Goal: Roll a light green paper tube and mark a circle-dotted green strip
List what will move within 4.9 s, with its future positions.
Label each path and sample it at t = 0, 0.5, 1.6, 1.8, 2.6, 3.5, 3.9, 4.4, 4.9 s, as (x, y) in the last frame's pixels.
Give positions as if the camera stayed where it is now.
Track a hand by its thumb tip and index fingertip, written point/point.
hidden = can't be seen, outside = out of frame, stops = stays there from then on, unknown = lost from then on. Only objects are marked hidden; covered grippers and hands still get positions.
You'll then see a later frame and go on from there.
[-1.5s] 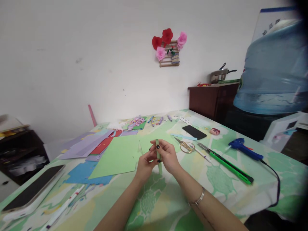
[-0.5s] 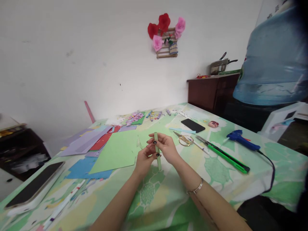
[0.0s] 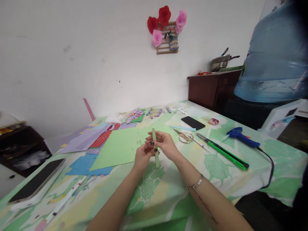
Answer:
narrow light green paper strip (rolled tube): (155, 148) (160, 144) (161, 144) (162, 144) (163, 140) stops
left hand: (159, 149)/(156, 146) (162, 154)/(164, 153) (164, 158)/(165, 158) (165, 161)/(167, 161) (160, 152)/(165, 155) (162, 153)/(166, 155) (163, 153)/(166, 155) (162, 153)/(163, 157) (163, 152)/(163, 156)
right hand: (150, 143)/(149, 134) (156, 136)/(156, 129) (158, 135)/(157, 127) (159, 134)/(158, 126) (163, 131)/(163, 124) stops

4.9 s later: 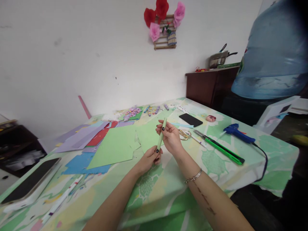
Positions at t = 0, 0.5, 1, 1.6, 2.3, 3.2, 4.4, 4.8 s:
narrow light green paper strip (rolled tube): (161, 135) (158, 132) (157, 131) (156, 133) (157, 138) (157, 139) (154, 134) (154, 134)
left hand: (161, 149)/(161, 153) (149, 144)/(150, 144) (147, 144)/(148, 143) (155, 149)/(155, 147) (156, 152)/(156, 152) (158, 154)/(154, 154) (158, 150)/(154, 150) (156, 150)/(152, 151)
right hand: (161, 128)/(161, 122) (160, 128)/(161, 124) (156, 130)/(159, 126) (154, 132)/(156, 126) (157, 129)/(154, 127) (157, 128)/(155, 123) (152, 134)/(152, 135) (152, 135)/(152, 140)

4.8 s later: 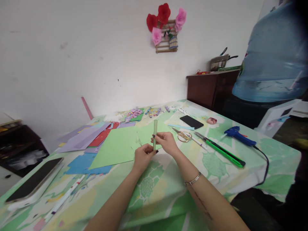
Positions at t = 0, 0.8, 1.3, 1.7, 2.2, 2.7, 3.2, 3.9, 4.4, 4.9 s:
right hand: (154, 136)/(153, 141) (152, 138)/(152, 138) (152, 139)/(152, 137) (151, 142)/(151, 139) (151, 143)/(151, 138) (151, 144)/(151, 140) (151, 144)/(150, 138) (151, 141)/(151, 136) stops

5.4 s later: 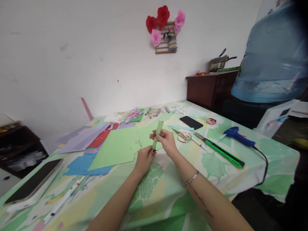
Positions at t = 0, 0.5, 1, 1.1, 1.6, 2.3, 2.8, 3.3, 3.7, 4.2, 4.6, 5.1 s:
narrow light green paper strip (rolled tube): (157, 135) (159, 137) (160, 137) (159, 138) (159, 142) (160, 145) (161, 140) (160, 145) (160, 146) (159, 147) (159, 149) (158, 153)
left hand: (153, 150)/(157, 152) (157, 152)/(161, 153) (159, 151)/(161, 150) (158, 150)/(160, 148) (159, 153)/(161, 153) (161, 155)/(161, 158) (161, 155)/(160, 148) (162, 155)/(159, 153) (162, 155)/(160, 153) (161, 156)/(159, 153) (162, 157)/(160, 156) (159, 152)/(159, 149)
right hand: (154, 133)/(154, 132) (161, 130)/(156, 128) (161, 131)/(159, 129) (161, 131)/(158, 129) (160, 130)/(158, 121) (160, 128)/(158, 125) (162, 130)/(161, 124) (161, 130)/(160, 125) (161, 130)/(160, 125) (160, 131)/(159, 126) (159, 132)/(158, 127) (155, 135)/(154, 131)

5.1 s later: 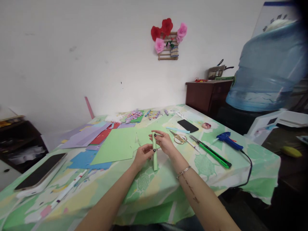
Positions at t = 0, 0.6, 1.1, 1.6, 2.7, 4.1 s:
narrow light green paper strip (rolled tube): (155, 151) (151, 150) (151, 151) (155, 140) (157, 144) (158, 149)
left hand: (156, 150)/(156, 148) (153, 149)/(152, 145) (152, 147)/(148, 148) (154, 138)/(151, 138) (160, 147)/(157, 148) (154, 148)/(154, 142)
right hand: (154, 135)/(152, 131) (153, 134)/(153, 131) (152, 138)/(153, 136) (155, 135)/(156, 130) (158, 140)/(155, 138) (158, 144)/(157, 138)

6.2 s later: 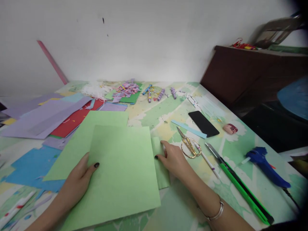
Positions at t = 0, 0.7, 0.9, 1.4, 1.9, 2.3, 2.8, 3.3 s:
light green paper sheet: (121, 170) (127, 172) stops
left hand: (96, 159)/(97, 151) (102, 162)/(101, 156) (102, 163)/(102, 157) (121, 157)/(110, 137) (155, 175)/(154, 145) (156, 176)/(154, 144) (156, 175)/(155, 144) (153, 167)/(157, 149)
right hand: (159, 156)/(161, 146) (160, 156)/(158, 143) (162, 155)/(153, 148) (157, 160)/(153, 150) (156, 160)/(153, 150) (178, 152)/(174, 148) (170, 186)/(163, 172) (160, 212)/(156, 191)

